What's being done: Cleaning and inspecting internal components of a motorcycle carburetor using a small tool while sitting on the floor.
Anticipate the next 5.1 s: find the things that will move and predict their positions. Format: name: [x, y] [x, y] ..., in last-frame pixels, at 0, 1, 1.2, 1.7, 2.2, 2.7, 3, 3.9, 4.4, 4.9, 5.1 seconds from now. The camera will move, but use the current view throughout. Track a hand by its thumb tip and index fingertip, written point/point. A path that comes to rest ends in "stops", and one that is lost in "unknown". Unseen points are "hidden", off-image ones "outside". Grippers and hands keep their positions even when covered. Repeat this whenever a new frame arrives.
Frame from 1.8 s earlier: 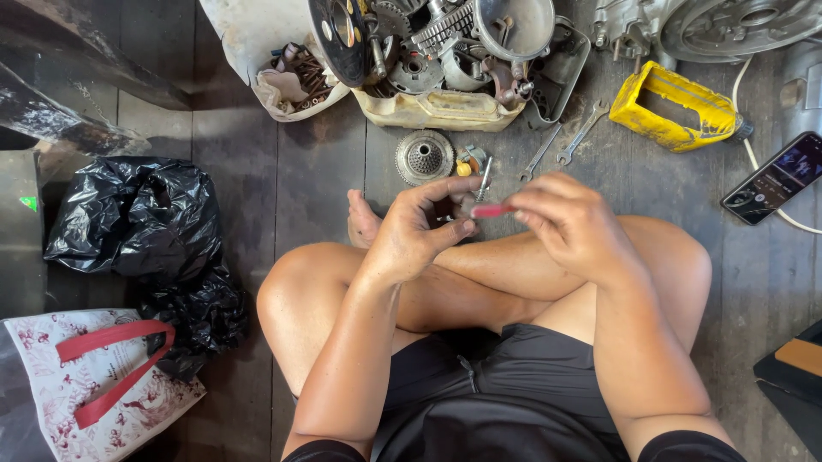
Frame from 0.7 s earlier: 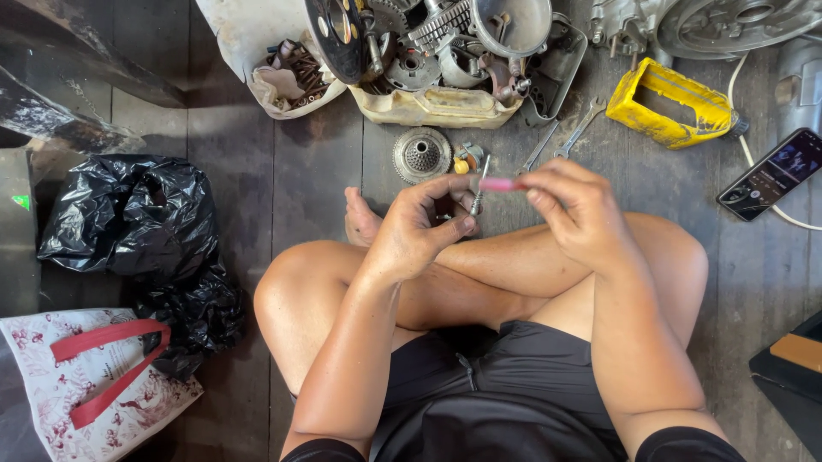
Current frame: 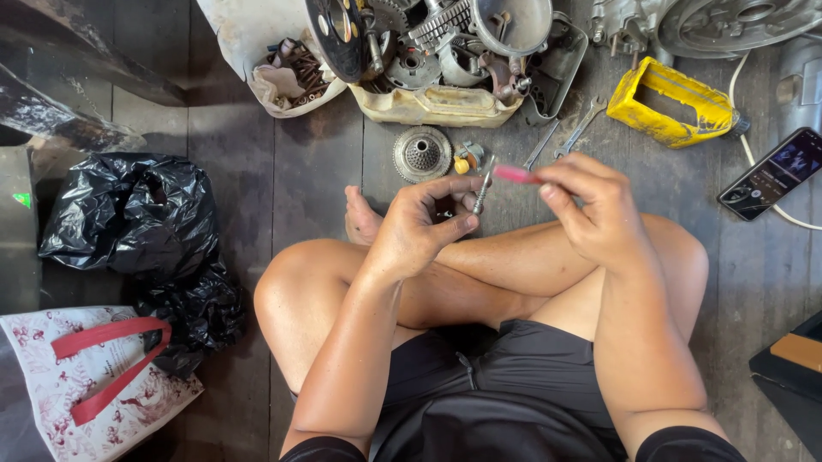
pink toothbrush: [532, 178] [527, 193] [529, 185] [533, 185] [529, 190] [526, 190] [521, 198] [519, 205] [533, 185] [541, 182] [518, 225]
thin metal shaft with spring: [482, 193] [484, 197] [485, 197] [489, 199] [488, 200] [486, 198] [482, 193] [482, 210] stops
right hand: [538, 191]/[523, 185] [528, 203]/[523, 205] [532, 195]/[524, 197] [539, 193]/[531, 196] [533, 195]/[524, 198] [529, 202]/[522, 202] [526, 209]/[519, 208] [532, 202]/[523, 205] [535, 197]/[528, 197] [535, 198]/[531, 195] [524, 223]/[518, 223]

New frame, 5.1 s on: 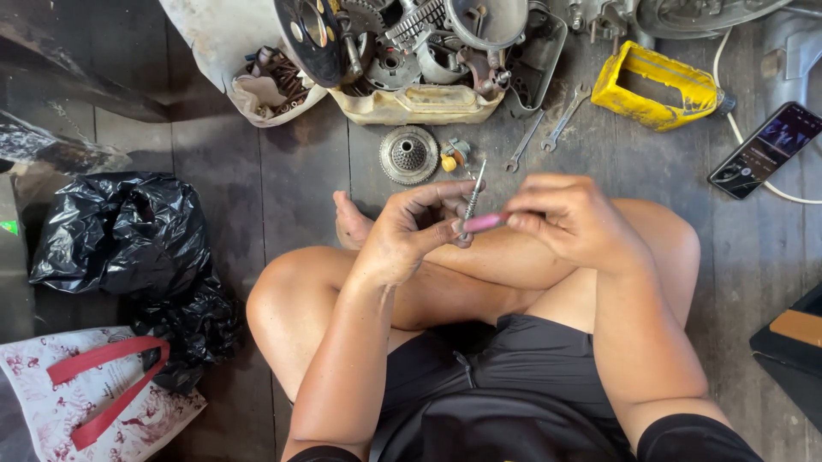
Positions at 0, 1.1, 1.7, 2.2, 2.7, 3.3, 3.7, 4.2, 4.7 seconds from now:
pink toothbrush: [503, 218] [507, 229] [513, 220] [523, 199] [520, 208] [504, 215] [523, 184] [512, 206] [506, 213]
thin metal shaft with spring: [471, 204] [448, 205] [461, 209] [449, 203] [452, 205] [460, 209] [466, 211] [467, 221] [470, 225]
left hand: [461, 224]/[469, 187] [461, 216]/[456, 212] [459, 217]/[455, 214] [452, 203]/[447, 201] [455, 197]/[446, 196] [464, 209]/[457, 208] [462, 204]/[468, 201] [464, 216]/[471, 211] [463, 221]/[471, 218]
right hand: [510, 216]/[504, 216] [506, 230]/[498, 228] [493, 233]/[487, 228] [490, 227]/[492, 215] [488, 234]/[499, 220] [474, 240]/[494, 224] [484, 216]/[501, 202] [478, 232]/[501, 210] [478, 245]/[499, 216]

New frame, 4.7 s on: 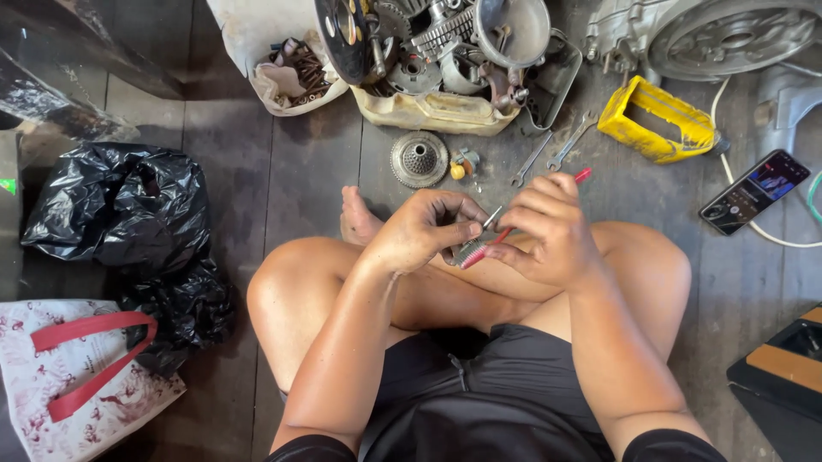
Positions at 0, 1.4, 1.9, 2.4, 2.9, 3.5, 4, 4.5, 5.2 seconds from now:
pink toothbrush: [520, 222] [515, 224] [536, 205] [536, 199] [511, 215] [516, 212] [519, 200] stops
thin metal shaft with spring: [482, 232] [470, 221] [470, 219] [470, 222] [460, 212] [462, 214] [463, 227] [462, 225] [468, 216]
left hand: [475, 227]/[483, 225] [473, 217]/[471, 216] [472, 215]/[469, 212] [471, 206]/[469, 210] [464, 197]/[462, 198] [465, 195]/[462, 192] [467, 202]/[466, 197] [462, 202]/[467, 197] [462, 189]/[467, 184]
right hand: [492, 250]/[511, 226] [472, 252]/[499, 228] [485, 239]/[509, 217] [487, 225]/[511, 211] [473, 236]/[496, 222] [478, 228]/[500, 220] [479, 220]/[498, 211] stops

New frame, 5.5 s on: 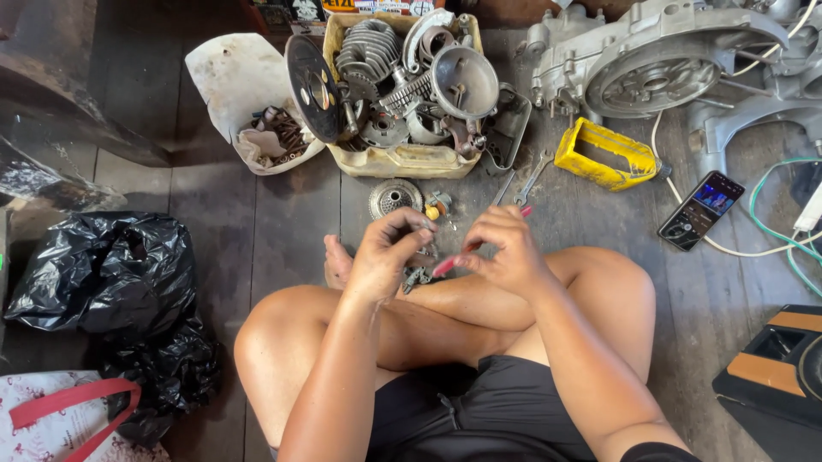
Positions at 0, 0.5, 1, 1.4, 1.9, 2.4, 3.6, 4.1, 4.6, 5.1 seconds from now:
pink toothbrush: [479, 244] [480, 244] [481, 242] [478, 248] [474, 247] [470, 253] [468, 235] [466, 260] [465, 250] [466, 249]
thin metal shaft with spring: [432, 254] [439, 272] [438, 267] [436, 261] [444, 271] [442, 260] [443, 259] [435, 252] [440, 256] [439, 260]
left hand: [427, 232]/[431, 228] [434, 244]/[438, 241] [432, 238]/[436, 236] [430, 237]/[434, 233] [438, 246]/[442, 241] [434, 238]/[439, 233] [431, 231]/[438, 224] [432, 233]/[438, 227] stops
right hand: [448, 261]/[466, 253] [449, 262]/[465, 254] [451, 261]/[466, 251] [448, 266]/[464, 258] [450, 256]/[465, 257] [454, 254]/[467, 258] [452, 232]/[460, 241] [447, 254]/[458, 261] stops

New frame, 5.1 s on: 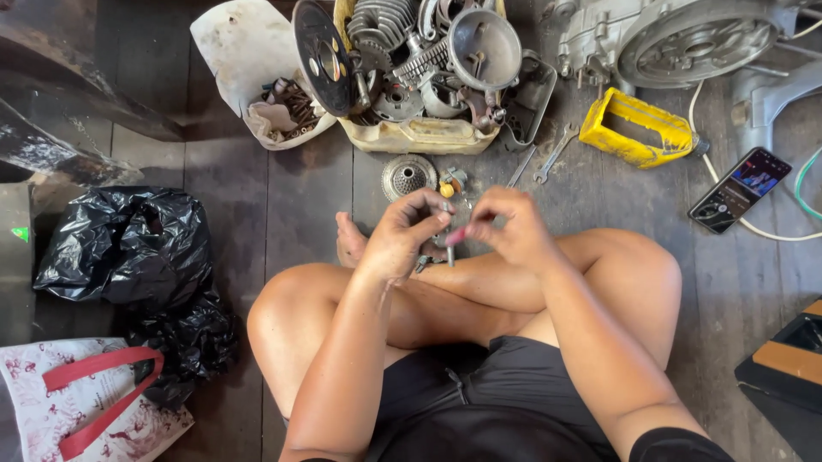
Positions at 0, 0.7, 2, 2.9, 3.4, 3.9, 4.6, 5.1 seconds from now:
pink toothbrush: [479, 226] [484, 224] [477, 242] [484, 236] [481, 247] [492, 230] [487, 238] [487, 239]
right hand: [458, 232]/[473, 231] [456, 244]/[471, 236] [451, 260]/[466, 246] [455, 252]/[473, 242] [455, 259]/[472, 249] [463, 251]/[477, 244] [460, 252]/[476, 244] [459, 258]/[475, 249]

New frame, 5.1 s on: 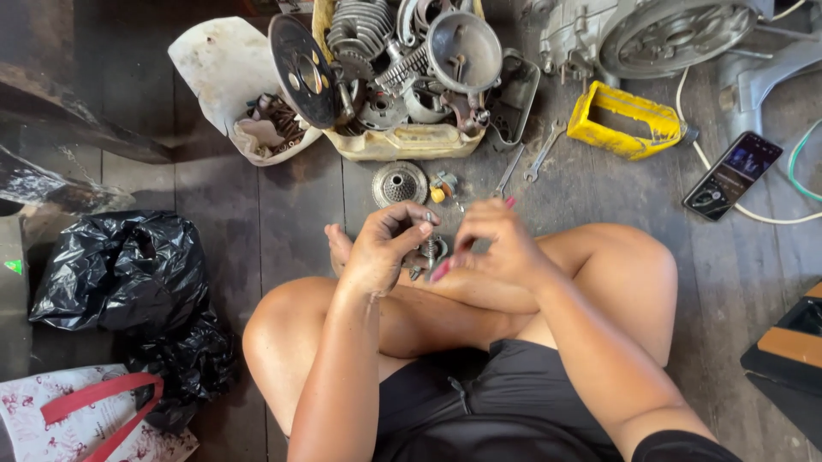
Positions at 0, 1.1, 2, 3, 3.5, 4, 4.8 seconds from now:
right hand: [443, 262]/[460, 252] [444, 252]/[462, 242] [445, 253]/[461, 245] [441, 258]/[456, 248] [445, 248]/[462, 239] [446, 244]/[463, 237] [438, 261]/[458, 248]

